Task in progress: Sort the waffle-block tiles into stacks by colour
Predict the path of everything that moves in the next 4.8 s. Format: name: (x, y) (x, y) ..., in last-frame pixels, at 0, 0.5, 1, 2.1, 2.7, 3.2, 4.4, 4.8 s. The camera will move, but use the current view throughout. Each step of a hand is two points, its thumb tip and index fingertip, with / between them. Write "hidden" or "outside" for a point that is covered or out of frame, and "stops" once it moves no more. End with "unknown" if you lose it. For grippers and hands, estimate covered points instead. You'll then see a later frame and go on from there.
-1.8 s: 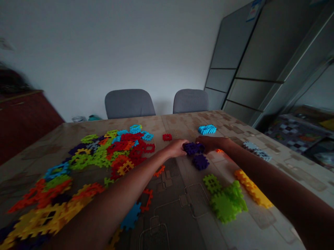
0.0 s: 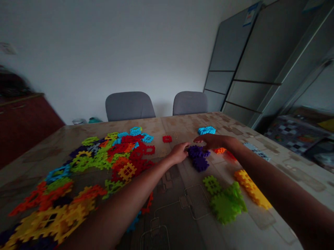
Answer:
red open-frame waffle tile: hidden hidden hidden outside outside outside (148, 247) outside
left hand: (194, 150)/(193, 146) (194, 151)/(193, 147) (195, 151)/(193, 146) (32, 249)/(55, 233) outside/(52, 243) outside/(73, 244) outside outside
right hand: (202, 150)/(194, 146) (202, 155)/(199, 151) unknown

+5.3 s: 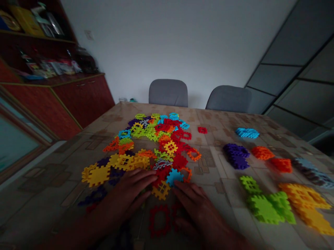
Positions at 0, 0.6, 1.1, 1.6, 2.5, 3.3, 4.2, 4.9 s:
red open-frame waffle tile: (182, 217) (181, 217) (181, 217) (184, 214) hidden (184, 216) (190, 216) (190, 216)
red waffle tile with cutout: (156, 177) (156, 177) (154, 175) (153, 179) (155, 181) (145, 206) (163, 222) (163, 221)
left hand: (150, 191)/(158, 177) (162, 172)/(161, 159) (156, 178)/(156, 162) (152, 187)/(157, 165) (150, 185)/(163, 167) (141, 216)/(149, 185) (161, 244)/(168, 209) (152, 182)/(166, 169)
right hand: (180, 218)/(170, 190) (182, 210)/(176, 205) (180, 234)/(175, 207) (185, 229)/(177, 205) (152, 243)/(155, 210) (185, 231)/(180, 209) (191, 235)/(184, 210) (191, 243)/(184, 207)

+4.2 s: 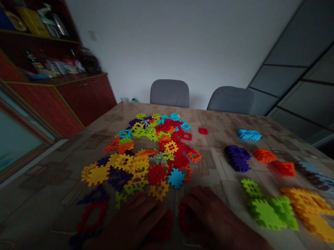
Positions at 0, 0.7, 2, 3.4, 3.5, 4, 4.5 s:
red window waffle tile: (157, 174) (156, 177) (161, 222) stops
solid red waffle tile: (180, 160) (180, 160) (180, 160) (180, 160) (180, 160) (176, 149) (159, 170)
left hand: (158, 245)/(166, 210) (151, 182)/(165, 169) (150, 243)/(171, 205) (169, 167)/(170, 176) (173, 165)/(174, 171) (180, 152)/(179, 148) (151, 164)/(157, 160)
right hand: (190, 237)/(183, 212) (190, 245)/(182, 208) (190, 247)/(183, 209) (189, 208)/(187, 204) (189, 207)/(186, 203) (190, 207)/(186, 202) (187, 205)/(184, 201)

